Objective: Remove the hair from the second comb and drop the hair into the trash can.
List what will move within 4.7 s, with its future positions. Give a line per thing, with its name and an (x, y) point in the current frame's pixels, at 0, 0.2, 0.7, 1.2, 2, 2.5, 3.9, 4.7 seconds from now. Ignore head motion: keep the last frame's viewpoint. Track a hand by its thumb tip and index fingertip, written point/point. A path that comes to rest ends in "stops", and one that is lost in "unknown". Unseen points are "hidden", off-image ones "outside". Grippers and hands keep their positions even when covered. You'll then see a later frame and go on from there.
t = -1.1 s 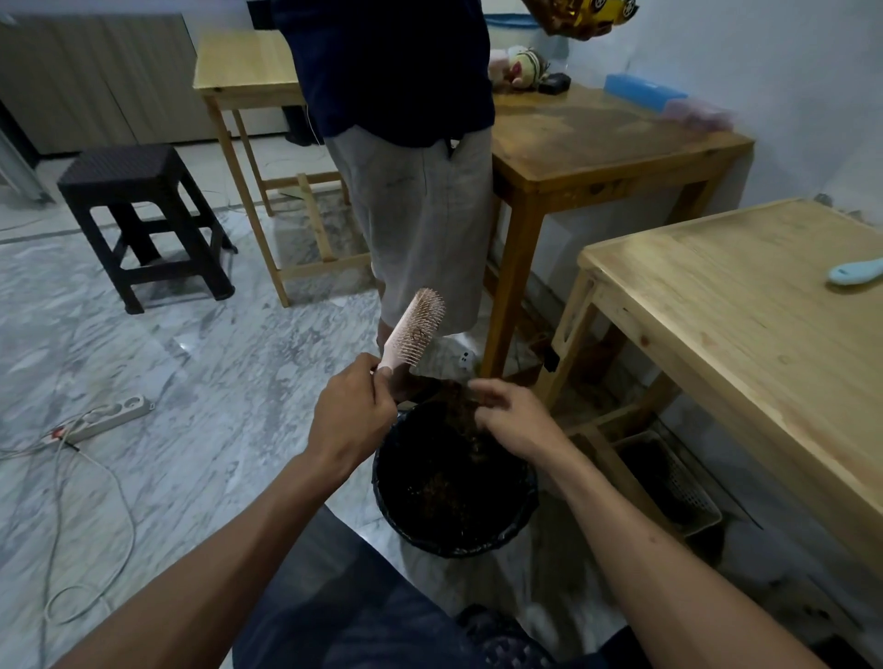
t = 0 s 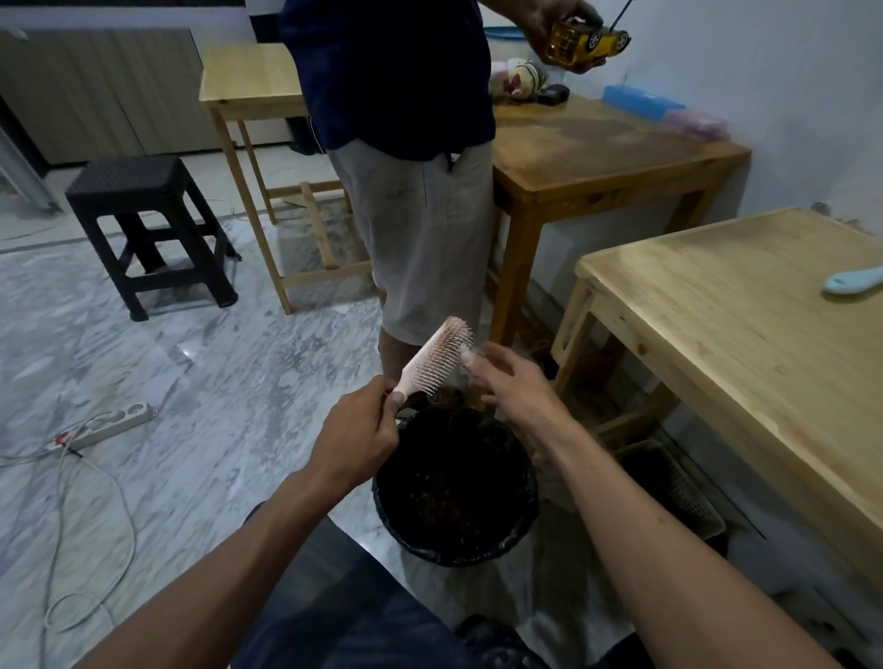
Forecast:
clump of brown hair: (454, 339) (443, 330) (455, 339) (466, 355) (478, 398) hidden hidden hidden
left hand: (399, 389)/(399, 397) (387, 382)/(389, 391) (395, 389)/(394, 395) (398, 400)/(397, 399) (385, 398)/(380, 399) (383, 393)/(378, 385) (396, 386)/(395, 378) (384, 384)/(379, 383)
right hand: (460, 350)/(473, 345) (475, 379)/(470, 385) (462, 357)/(467, 346) (488, 396)/(483, 405) (484, 370)/(479, 362) (474, 346)/(491, 333) (448, 376)/(446, 360) (470, 405)/(477, 351)

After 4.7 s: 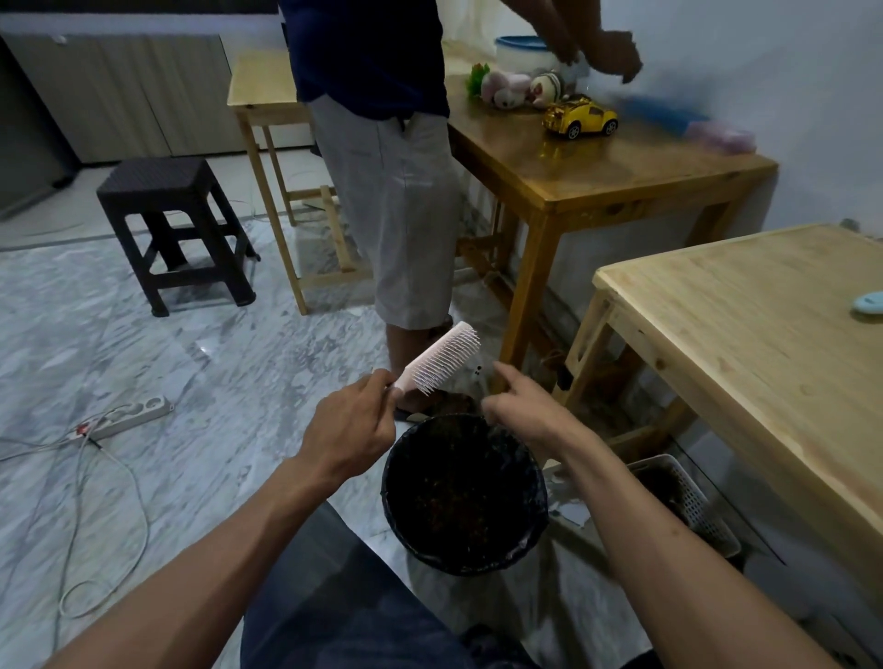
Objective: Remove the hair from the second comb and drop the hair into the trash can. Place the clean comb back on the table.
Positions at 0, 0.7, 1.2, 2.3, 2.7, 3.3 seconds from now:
pale pink comb: (433, 363) (454, 355) (411, 343) (563, 246) (859, 244) outside
left hand: (398, 389)/(393, 388) (409, 380)/(406, 375) (381, 371)/(377, 381) (528, 306)/(529, 282) (832, 282)/(829, 246) outside
right hand: (483, 413)/(491, 359) (475, 359)/(466, 372) (483, 380)/(468, 381) (595, 220)/(604, 208) outside outside

